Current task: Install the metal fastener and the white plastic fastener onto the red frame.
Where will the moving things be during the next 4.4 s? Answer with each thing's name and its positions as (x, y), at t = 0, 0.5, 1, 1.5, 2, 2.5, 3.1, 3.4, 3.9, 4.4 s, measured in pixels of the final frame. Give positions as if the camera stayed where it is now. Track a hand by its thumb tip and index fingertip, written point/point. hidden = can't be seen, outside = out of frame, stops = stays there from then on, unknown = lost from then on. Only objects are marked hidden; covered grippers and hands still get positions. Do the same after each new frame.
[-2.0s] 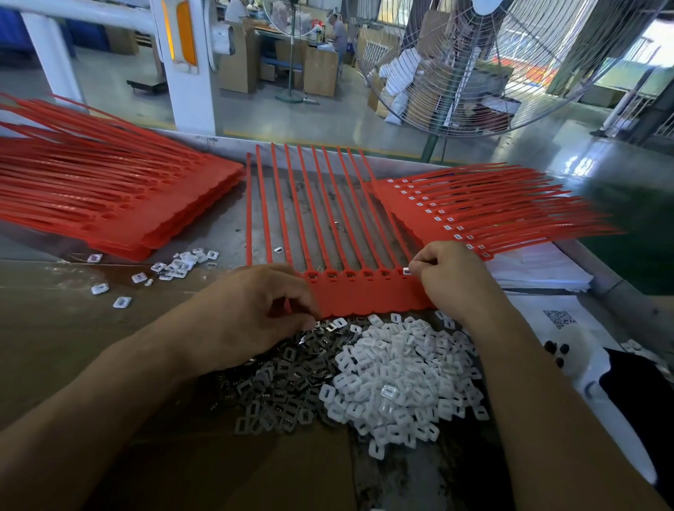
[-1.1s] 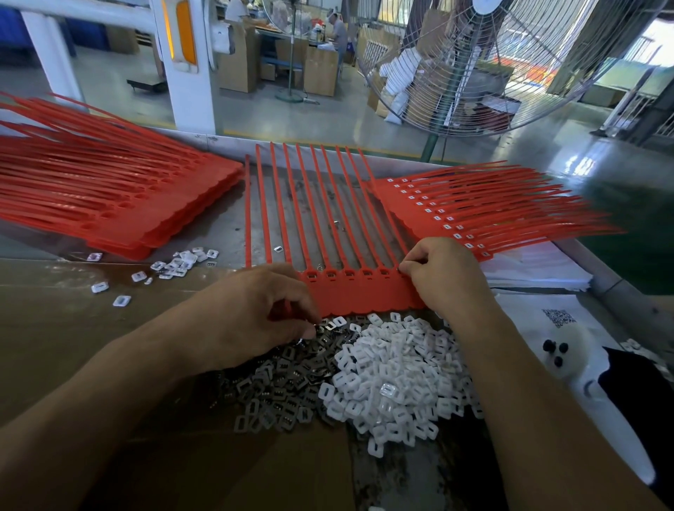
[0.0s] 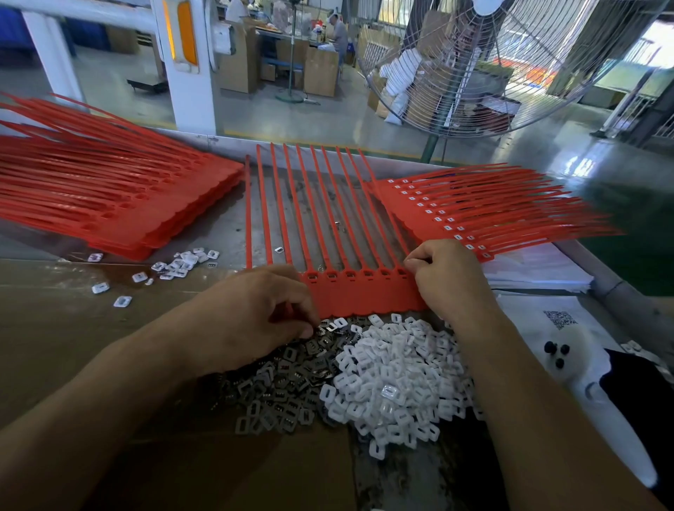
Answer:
small metal fastener: (315, 329) (315, 333) (312, 310) (306, 269) (302, 266) (310, 263) stops
left hand: (315, 331)/(318, 329) (316, 336)/(318, 330) (313, 313)/(310, 315) (299, 272)/(312, 266) (304, 274)/(315, 263) (311, 267)/(312, 265) (312, 267)/(307, 276) (314, 267)/(308, 278) (310, 261)/(309, 279) (309, 261)/(305, 279)
right hand: (413, 263)/(404, 268) (409, 259)/(396, 265) (389, 248)/(383, 258) (338, 254)/(333, 260) (310, 279)/(308, 269) (317, 263)/(313, 271) (315, 265)/(314, 269) (315, 265)/(312, 270) (314, 265)/(312, 273) (315, 264)/(313, 276)

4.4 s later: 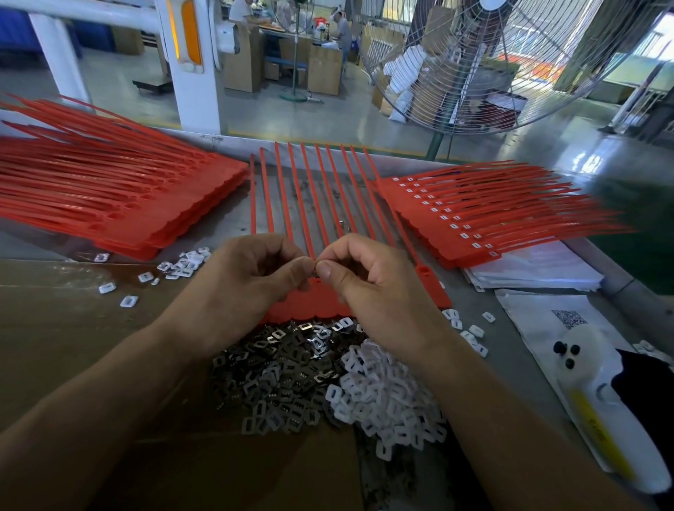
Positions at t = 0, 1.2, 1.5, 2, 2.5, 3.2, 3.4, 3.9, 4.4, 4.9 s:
small metal fastener: (315, 261) (425, 270) (423, 269) (422, 270) (422, 270) (424, 269) (420, 270) (420, 270) hidden hidden
white plastic fastener: hidden hidden hidden hidden hidden hidden hidden hidden (366, 305) (326, 274)
left hand: (314, 261)/(309, 280) (306, 272)/(296, 288) (308, 273)/(300, 288) (308, 275)/(300, 290) (309, 277)/(302, 289) (310, 278)/(301, 291) (309, 279)/(299, 292) (309, 277)/(300, 290) (312, 278)/(302, 293) (321, 287)/(318, 281)
right hand: (320, 265)/(318, 276) (431, 259)/(426, 270) (425, 260)/(424, 270) (421, 261)/(424, 269) (418, 263)/(423, 269) (439, 264)/(422, 268) (428, 259)/(419, 267) (384, 387)/(368, 318) (364, 304)/(364, 302) (330, 274)/(323, 277)

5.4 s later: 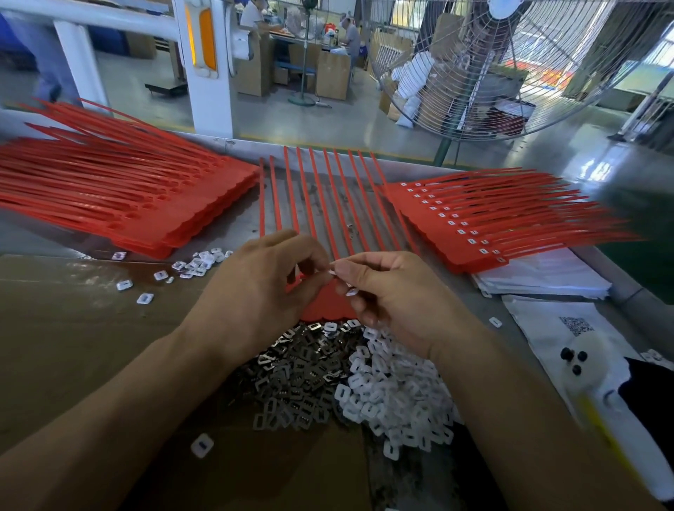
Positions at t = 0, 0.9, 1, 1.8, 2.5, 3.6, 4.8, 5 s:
white plastic fastener: (333, 272) (241, 255) (240, 261) (264, 279) (264, 279) hidden (264, 281) (264, 281)
white plastic fastener: (352, 292) (367, 289) (367, 289) (366, 294) (367, 295) hidden (314, 270) (314, 268)
left hand: (332, 277)/(326, 275) (275, 254)/(269, 257) (271, 263)/(266, 265) (249, 264)/(269, 264) (252, 269)/(276, 266) (249, 285)/(267, 285) (265, 265)/(252, 274) (269, 269)/(253, 278)
right hand: (335, 266)/(329, 276) (358, 259)/(338, 263) (357, 261)/(338, 264) (351, 264)/(336, 267) (351, 263)/(339, 267) (349, 272)/(337, 276) (316, 265)/(317, 276) (318, 264)/(316, 273)

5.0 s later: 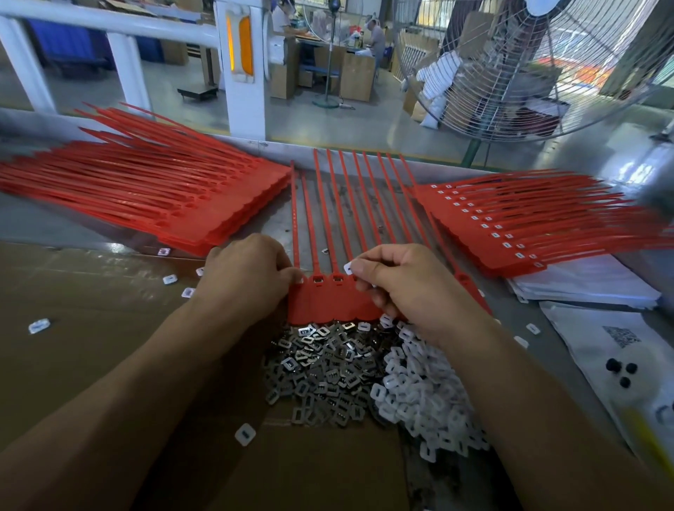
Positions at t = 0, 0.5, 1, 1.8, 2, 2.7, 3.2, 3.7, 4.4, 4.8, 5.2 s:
white plastic fastener: (349, 268) (357, 258) (347, 259) (321, 245) (313, 266) (316, 277) hidden hidden hidden hidden hidden
white plastic fastener: hidden hidden hidden (375, 263) (373, 264) (370, 267) (368, 271) (367, 268) (357, 255) stops
left hand: (303, 268)/(289, 276) (319, 249)/(314, 248) (354, 270)/(350, 257) (325, 245)/(326, 242) (324, 259)/(320, 256) (322, 268)/(321, 256) (315, 275)/(331, 269) (317, 274)/(328, 273) (350, 253)/(352, 261) (353, 248)/(347, 267) (352, 247)/(345, 268)
right hand: (352, 264)/(350, 273) (366, 256)/(358, 265) (355, 258)/(349, 268) (377, 266)/(364, 255) (373, 265)/(366, 252) (372, 262)/(365, 256) (369, 267)/(362, 261) (368, 266)/(361, 255) (353, 264)/(351, 248) stops

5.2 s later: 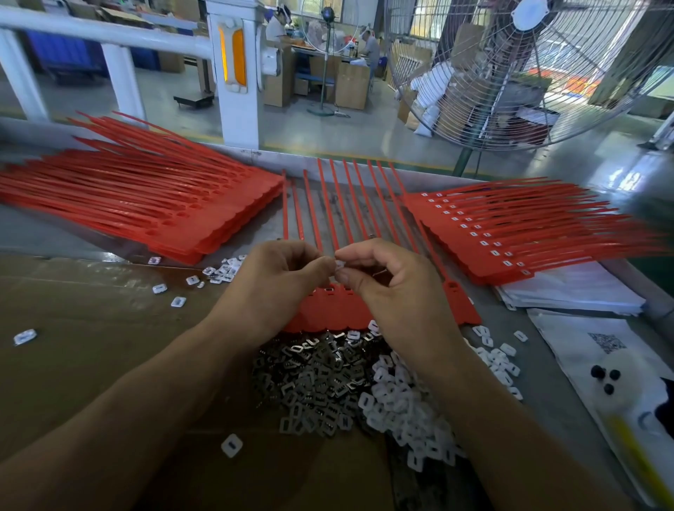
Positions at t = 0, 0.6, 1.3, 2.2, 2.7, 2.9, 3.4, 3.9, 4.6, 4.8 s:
white plastic fastener: (339, 264) (331, 282) (328, 288) stops
white plastic fastener: (354, 335) (354, 335) (354, 335) (354, 335) (354, 335) (354, 335) (354, 335) (354, 335) (350, 332) (349, 306)
left hand: (339, 257)/(333, 278) (317, 288)/(306, 277) stops
right hand: (339, 271)/(337, 255) (329, 280)/(331, 272) (336, 290)/(327, 276) (339, 289)/(318, 285) (339, 289)/(322, 279) (336, 289)/(321, 281) (346, 281)/(332, 271) (348, 323)/(349, 319) (348, 331)/(352, 329) (348, 307)/(353, 309)

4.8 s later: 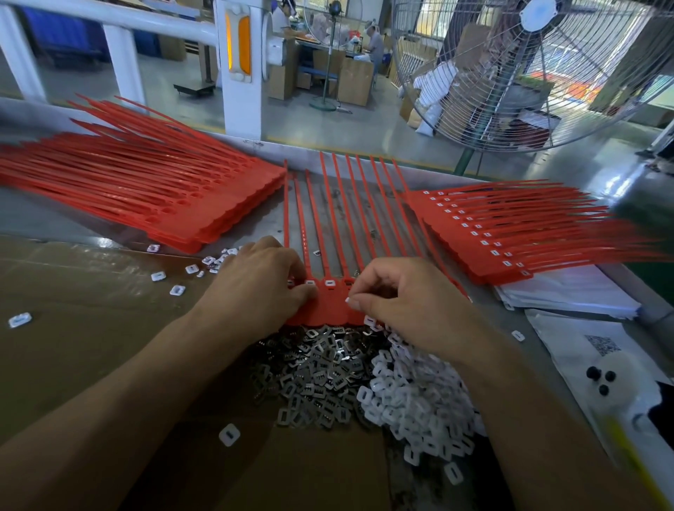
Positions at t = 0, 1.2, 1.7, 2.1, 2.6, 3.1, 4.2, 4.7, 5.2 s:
white plastic fastener: (349, 300) (353, 288) (350, 290) (349, 290) (357, 281) (351, 281) stops
right hand: (348, 301)/(354, 303) (349, 293)/(343, 282) (346, 293)/(341, 282) (345, 292)/(341, 283) (356, 283)/(350, 273) (349, 278)/(344, 269) (350, 277)/(346, 271) (348, 277)/(349, 278) (347, 280)/(350, 281)

